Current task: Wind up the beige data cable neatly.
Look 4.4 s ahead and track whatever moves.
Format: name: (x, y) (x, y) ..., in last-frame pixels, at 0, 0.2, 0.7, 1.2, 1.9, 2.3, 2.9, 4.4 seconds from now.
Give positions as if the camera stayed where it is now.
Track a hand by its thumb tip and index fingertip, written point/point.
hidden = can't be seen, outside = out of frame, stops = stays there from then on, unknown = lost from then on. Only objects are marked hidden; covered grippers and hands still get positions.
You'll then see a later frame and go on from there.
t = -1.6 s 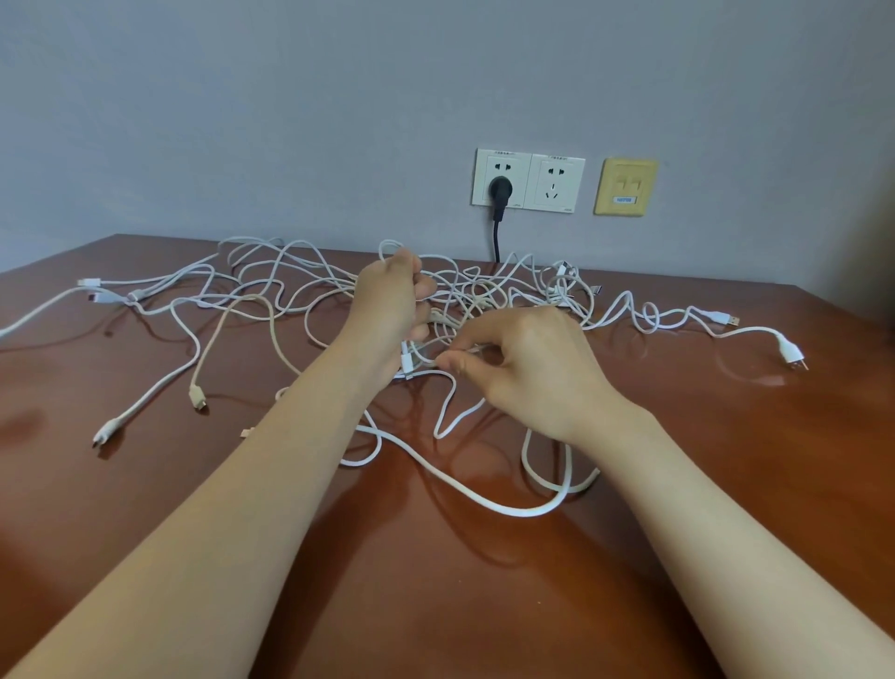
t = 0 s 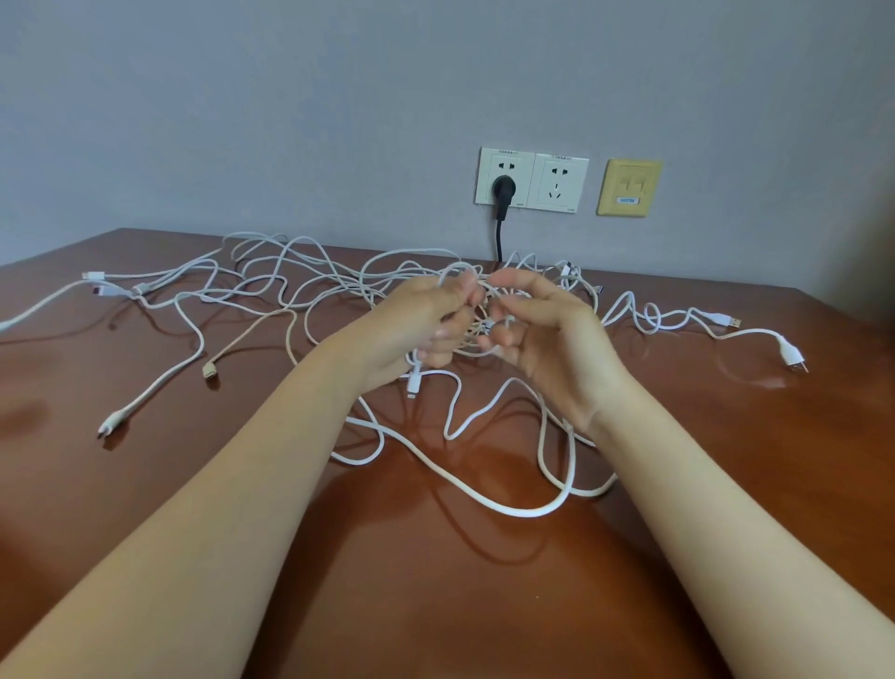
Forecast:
off-white data cable: (461, 287) (460, 286) (470, 281) (466, 281) (432, 318) (414, 306) (421, 315) (478, 247)
left hand: (474, 272)/(477, 307) (453, 255)/(464, 285) (475, 271)/(493, 298) (471, 260)/(474, 309) (416, 236)/(438, 253) (390, 225)/(407, 238) (414, 219)/(440, 254) (472, 234)/(470, 286)
right hand: (492, 308)/(485, 283) (473, 318)/(469, 304) (486, 312)/(473, 337) (480, 312)/(473, 341) (453, 307)/(478, 308) (486, 295)/(510, 335) (462, 313)/(458, 316) (520, 283)/(518, 309)

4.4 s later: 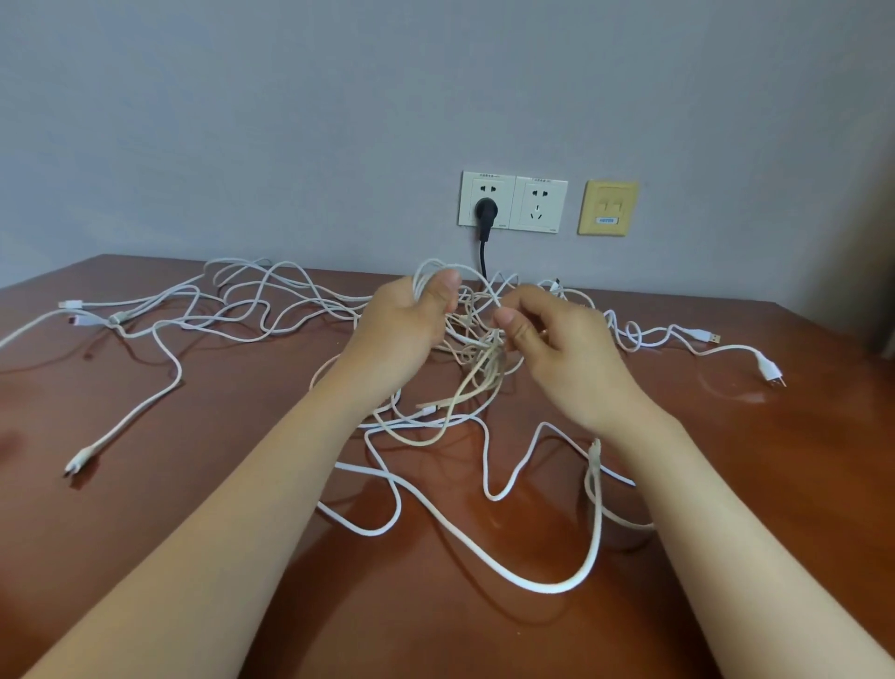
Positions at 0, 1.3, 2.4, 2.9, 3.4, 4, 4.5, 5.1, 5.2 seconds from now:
off-white data cable: (454, 273) (379, 258) (464, 289) (484, 305) (425, 322) (433, 334) (390, 275) (383, 280) (381, 278)
left hand: (449, 260)/(448, 312) (381, 226)/(405, 257) (483, 284)/(516, 300) (517, 306)/(539, 315) (420, 272)/(446, 291) (429, 279)/(457, 297) (395, 261)/(420, 277) (389, 264)/(417, 282) (387, 267)/(417, 284)
right hand: (497, 308)/(496, 334) (481, 308)/(506, 350) (465, 316)/(473, 354) (491, 328)/(506, 330) (485, 311)/(470, 320) (459, 336)/(454, 377) (468, 302)/(514, 364) (466, 328)/(481, 358) (447, 336)/(464, 362)

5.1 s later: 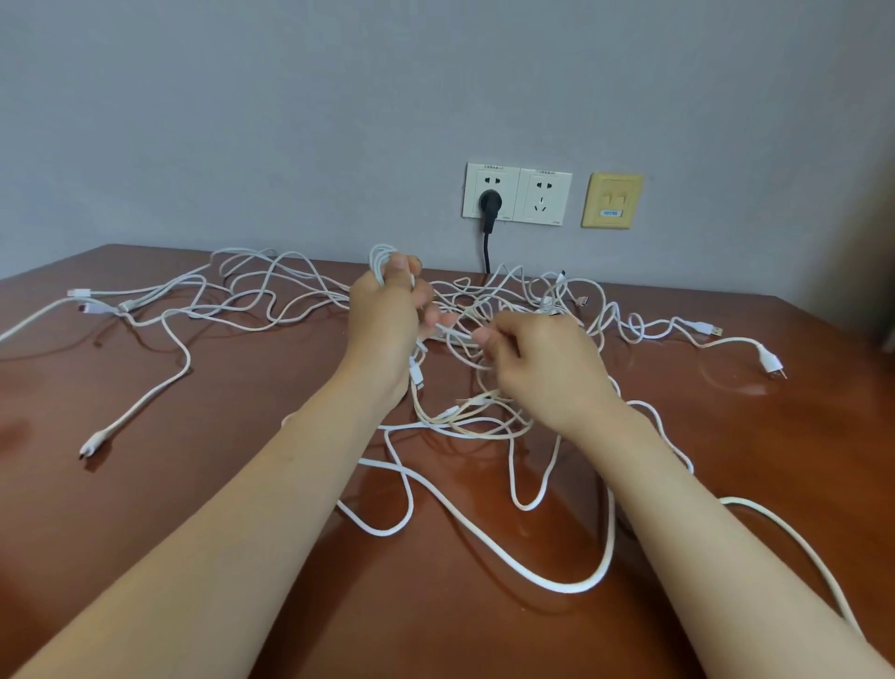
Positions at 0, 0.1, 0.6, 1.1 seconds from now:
off-white data cable: (392, 269) (390, 267) (354, 258) (454, 341)
left hand: (397, 254)/(425, 271) (395, 256)/(424, 273) (357, 248)/(383, 270) (473, 241)/(506, 337)
right hand: (473, 317)/(487, 346) (455, 324)/(470, 350) (423, 355)/(438, 375) (462, 311)/(463, 324)

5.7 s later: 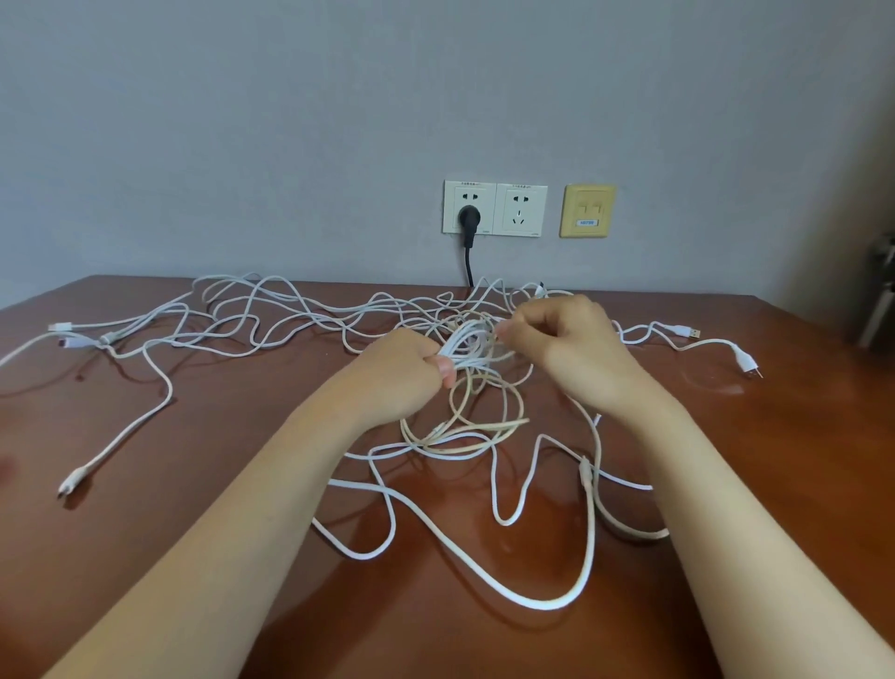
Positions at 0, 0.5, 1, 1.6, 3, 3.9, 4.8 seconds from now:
off-white data cable: (466, 347) (477, 381) (520, 398) (430, 294) (427, 295) (507, 338) (462, 306)
right hand: (489, 315)/(527, 356) (493, 332)/(483, 337) (480, 331)/(479, 334) (435, 332)/(441, 346) (444, 335)/(442, 338) (499, 331)/(494, 329) (472, 304)/(461, 306)

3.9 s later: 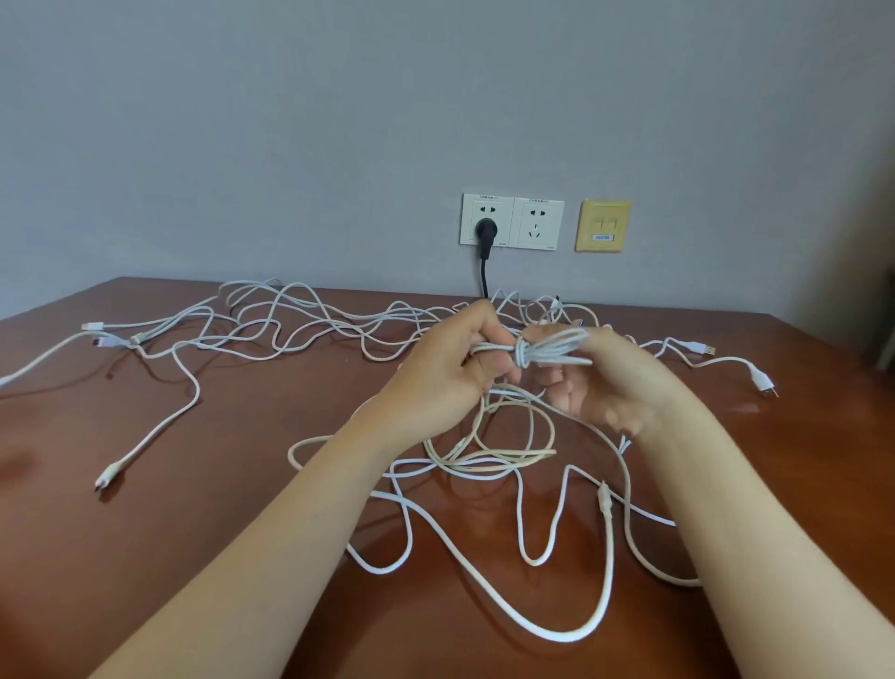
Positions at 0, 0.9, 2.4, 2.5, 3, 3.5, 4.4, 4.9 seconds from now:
off-white data cable: (529, 351) (486, 319) (473, 319) (481, 312) (517, 337) (512, 325) (521, 322) (506, 331)
left hand: (497, 355)/(502, 355) (467, 327)/(502, 300) (467, 322)/(485, 319) (472, 318)/(493, 318) (510, 338)/(532, 310) (501, 321)/(526, 288) (508, 328)/(535, 290) (496, 308)/(487, 273)
right hand: (521, 344)/(517, 342) (495, 317)/(485, 319) (478, 325)/(464, 326) (479, 323)/(478, 335) (506, 327)/(510, 366) (507, 302)/(503, 320) (510, 335)/(512, 296) (509, 302)/(526, 289)

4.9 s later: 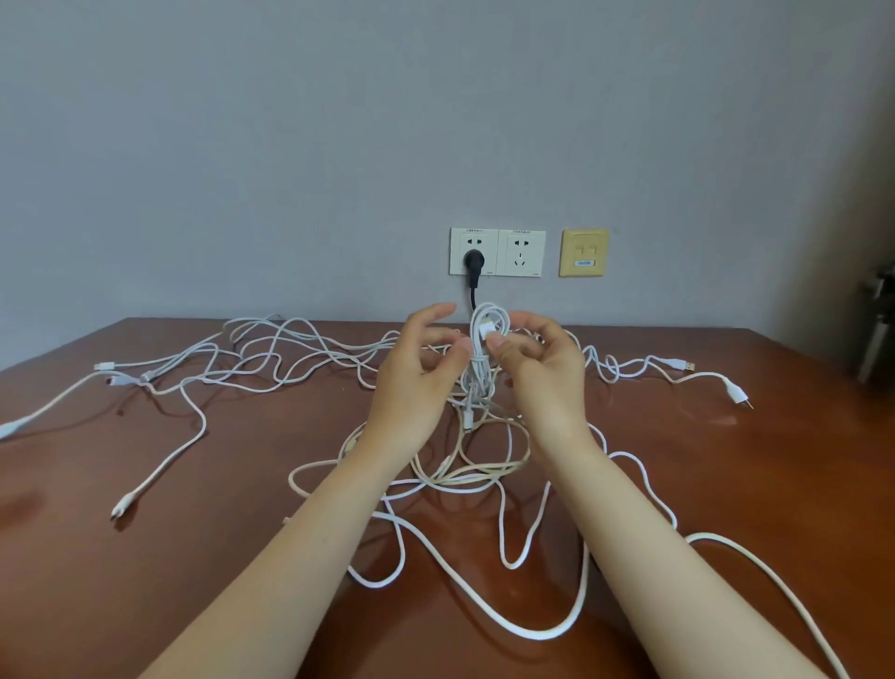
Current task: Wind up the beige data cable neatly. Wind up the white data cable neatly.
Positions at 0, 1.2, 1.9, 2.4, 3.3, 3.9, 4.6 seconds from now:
off-white data cable: (481, 358) (188, 340) outside outside outside stops
white data cable: (203, 419) (203, 419) (203, 419) (203, 419) (198, 417) (242, 432) (378, 258)
left hand: (475, 337)/(464, 306) (152, 313)/(176, 276) outside outside (154, 431)/(149, 432) (165, 442)/(198, 453) (327, 296)/(321, 284)
right hand: (487, 331)/(501, 319) (228, 357)/(225, 348) outside outside (198, 427)/(170, 431) (235, 430)/(213, 410) (458, 317)/(455, 320)

